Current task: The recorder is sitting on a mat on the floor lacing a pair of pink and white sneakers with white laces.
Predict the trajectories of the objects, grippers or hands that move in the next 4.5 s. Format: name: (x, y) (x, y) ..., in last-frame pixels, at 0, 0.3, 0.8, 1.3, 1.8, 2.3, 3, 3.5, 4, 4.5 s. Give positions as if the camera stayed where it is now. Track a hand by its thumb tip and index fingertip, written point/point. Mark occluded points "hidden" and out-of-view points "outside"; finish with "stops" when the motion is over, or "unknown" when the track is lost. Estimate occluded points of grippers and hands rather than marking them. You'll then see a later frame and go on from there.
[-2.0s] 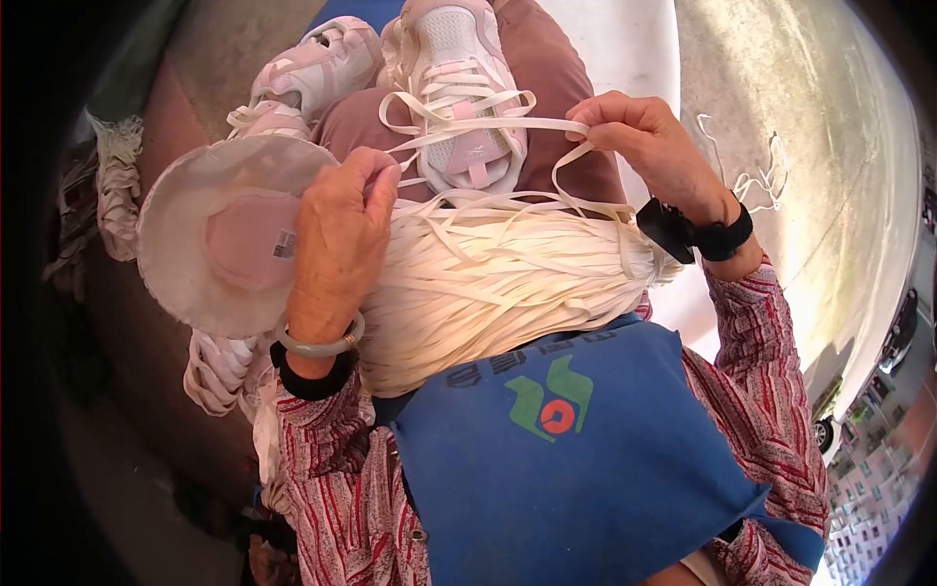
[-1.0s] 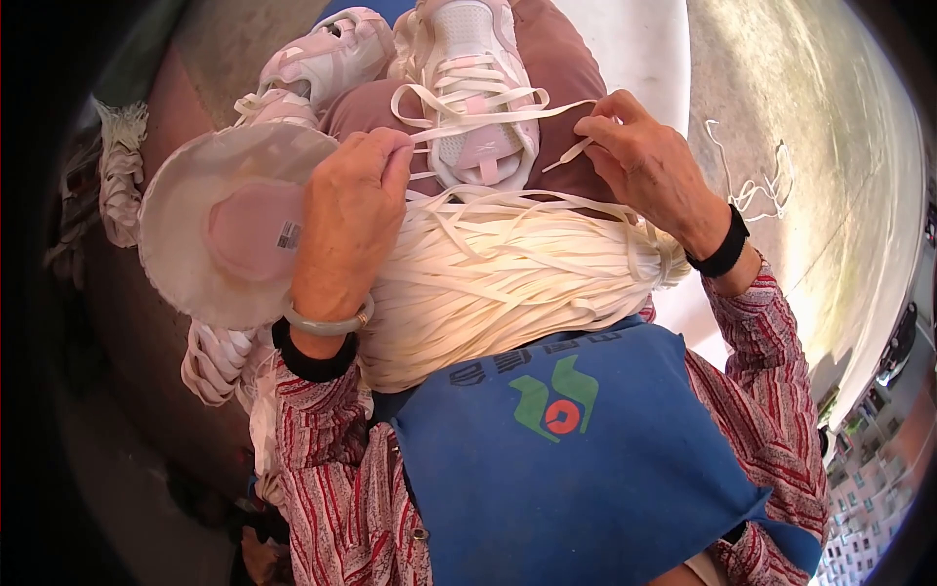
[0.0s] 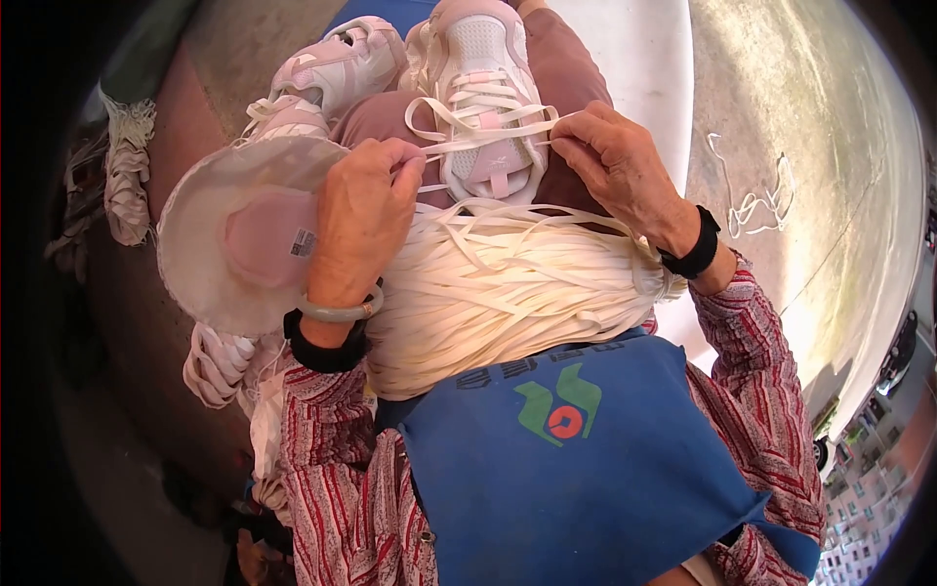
white shoelace: (485, 129) (484, 117) (486, 127) (484, 124) (486, 116) (494, 112) (498, 106) (491, 112) (506, 101) (483, 99)
left hand: (415, 162)/(415, 158) (416, 155)/(415, 157) (435, 150)/(430, 144) (452, 165)/(436, 156) (439, 155)/(441, 139) (449, 156)/(457, 146) (529, 154)/(521, 151) (457, 150)/(462, 162) (498, 57)/(503, 75) (413, 93)/(402, 76)
right hand: (560, 145)/(560, 136) (557, 143)/(559, 138) (557, 142)/(562, 136) (552, 159)/(551, 141) (539, 158)/(553, 140) (539, 158)/(553, 148) (547, 160)/(552, 145) (575, 127)/(579, 104) (531, 104)/(516, 95) (541, 112)/(532, 90)

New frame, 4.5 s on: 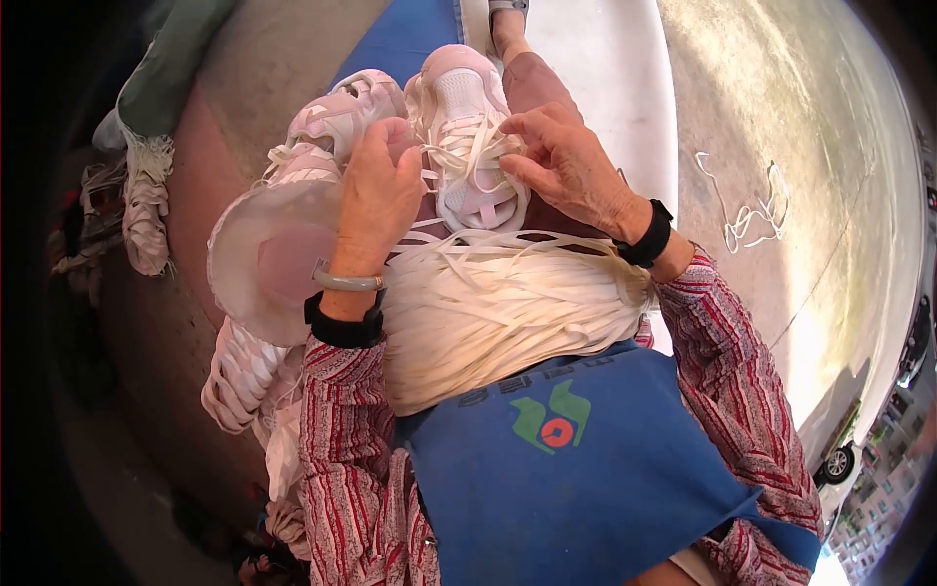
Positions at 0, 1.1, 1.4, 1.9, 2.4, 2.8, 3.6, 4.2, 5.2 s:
pink and white sneaker upper: (471, 142) (463, 129) (460, 128) (457, 143) (460, 139) (450, 141) (357, 151) (343, 142) (336, 176)
white shoelace: (468, 149) (452, 142) (461, 132) (448, 149) (448, 149) (448, 149) hidden hidden hidden
stack of laced sneaker uppers: (278, 261) (278, 261) (278, 261) (278, 261) (278, 261) (282, 238) (266, 238) (261, 228) (255, 246)
left hand: (409, 149)/(399, 133) (420, 129)/(415, 132) (434, 158)/(428, 164) (329, 219)/(323, 213) (373, 257)/(367, 249) (296, 280)/(234, 271) (318, 201)/(281, 187) (349, 247)/(287, 192) (246, 276)/(215, 254)
right hand: (518, 158)/(509, 138) (479, 122)/(476, 124) (503, 99)/(498, 95) (479, 159)/(498, 130) (488, 116)/(507, 116) (499, 147)/(485, 143) (415, 92)/(404, 88) (351, 174)/(360, 160) (480, 210)/(481, 200)

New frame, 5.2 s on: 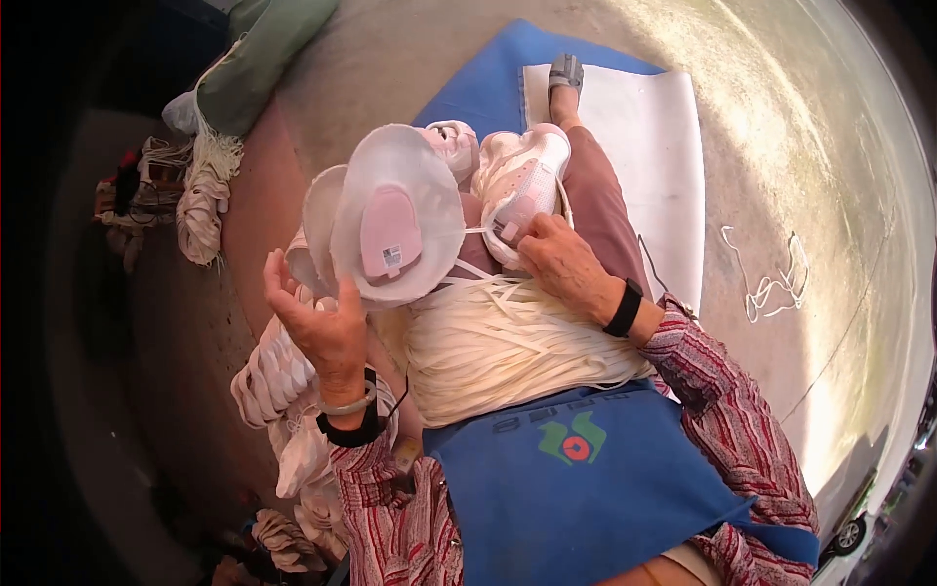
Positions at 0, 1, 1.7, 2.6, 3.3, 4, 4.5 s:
pink and white sneaker upper: (523, 193) (522, 195) (537, 195) (524, 203) (526, 197) (530, 181) (547, 185)
left hand: (327, 278)/(303, 254) (523, 234)/(509, 223) (534, 239)/(517, 207) (503, 256)/(489, 240) (413, 212)/(439, 223) (573, 243)/(541, 199) (251, 374)/(248, 369)
right hand: (525, 262)/(526, 253) (553, 237)/(550, 232) (560, 250)/(564, 242) (545, 210)/(560, 203) (564, 213)/(559, 198) (575, 212)/(579, 208) (579, 199)/(585, 196)

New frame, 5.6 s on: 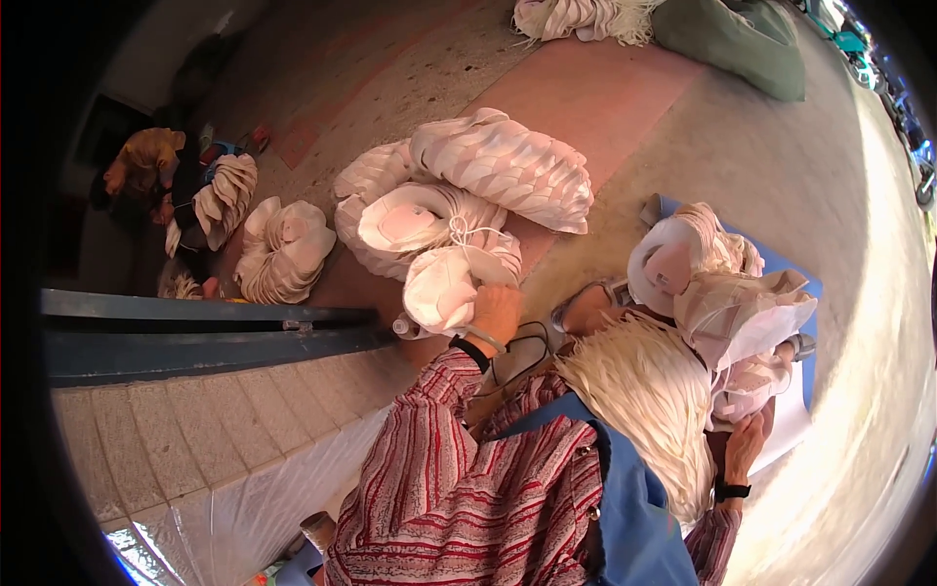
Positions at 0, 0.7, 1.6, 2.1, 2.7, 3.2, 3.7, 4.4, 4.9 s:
pink and white sneaker upper: (754, 319) (754, 319) (754, 319) (754, 319) (754, 319) (744, 304) (738, 298) stops
left hand: (512, 302)/(507, 298) (504, 269)/(500, 269) (474, 269)/(468, 262) (747, 369)/(743, 365) (696, 404)/(750, 383) (702, 328)/(725, 302) (704, 400)/(752, 382) (724, 479)/(733, 475) (668, 511)/(701, 504)
right hand: (750, 416)/(752, 414) (749, 413)/(747, 418) (744, 419)/(746, 420) (735, 410)/(739, 413) (736, 410)/(743, 410) (737, 406)/(739, 408) (732, 413)/(737, 413) (702, 523)/(702, 516) (694, 519)/(696, 514)

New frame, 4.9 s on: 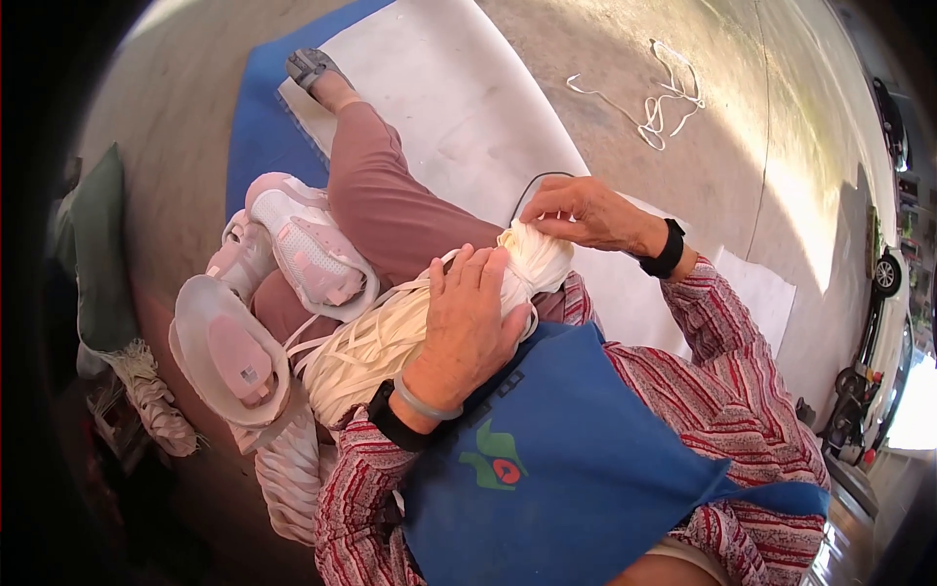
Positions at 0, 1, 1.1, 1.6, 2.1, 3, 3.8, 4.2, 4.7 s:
white shoelace: hidden hidden hidden hidden (523, 223) (671, 134) (258, 325) (320, 282) (333, 311)
left hand: (521, 309)/(503, 251) (525, 299)/(511, 247) (523, 298)/(510, 247) (521, 295)/(509, 245) (525, 300)/(520, 242) (516, 305)/(496, 249) (222, 370)/(266, 357) (236, 398)/(265, 400) (307, 420)/(321, 429)
right hand: (544, 226)/(536, 222) (541, 234)/(535, 226) (541, 235)/(535, 227) (544, 239)/(537, 230) (544, 222)/(536, 210) (775, 65)/(767, 59) (352, 296)/(320, 273) (469, 135)/(482, 150) (371, 157)/(368, 155)

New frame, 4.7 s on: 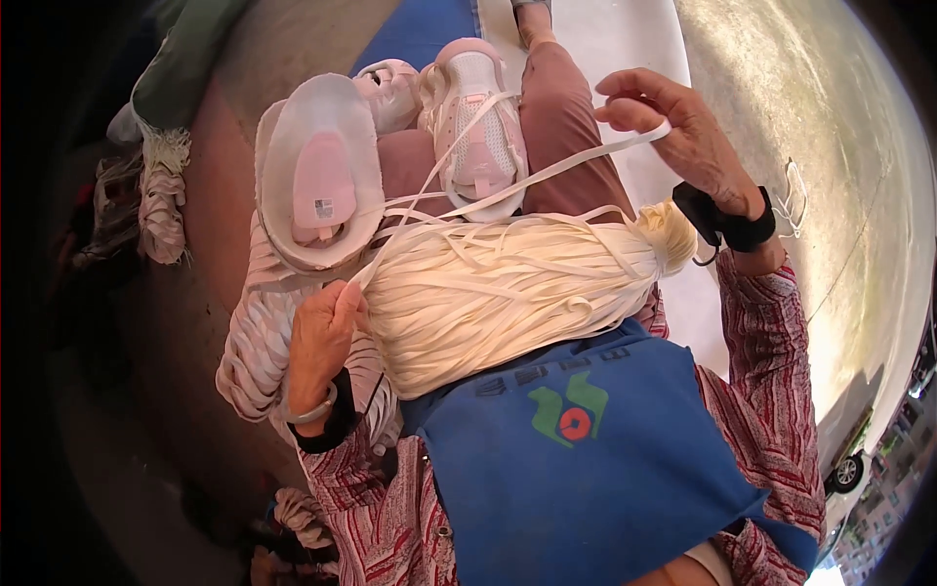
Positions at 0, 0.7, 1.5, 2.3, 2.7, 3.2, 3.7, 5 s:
white shoelace: (490, 198) (504, 140) (517, 194) (498, 199) (499, 202) (494, 203) (491, 205) (469, 198)
left hand: (357, 289)/(360, 307) (474, 129)/(460, 116) (468, 127)/(458, 110) (445, 104)/(445, 98) (466, 114)/(452, 93) (467, 117)/(457, 96) (467, 112)/(456, 91) (471, 118)/(458, 107)
right hand: (634, 103)/(616, 97) (560, 109)/(552, 95) (566, 120)/(562, 118) (510, 98)/(513, 98) (510, 99)/(516, 101) (507, 101)/(511, 100) (502, 98)/(507, 103) (500, 101)/(501, 100)

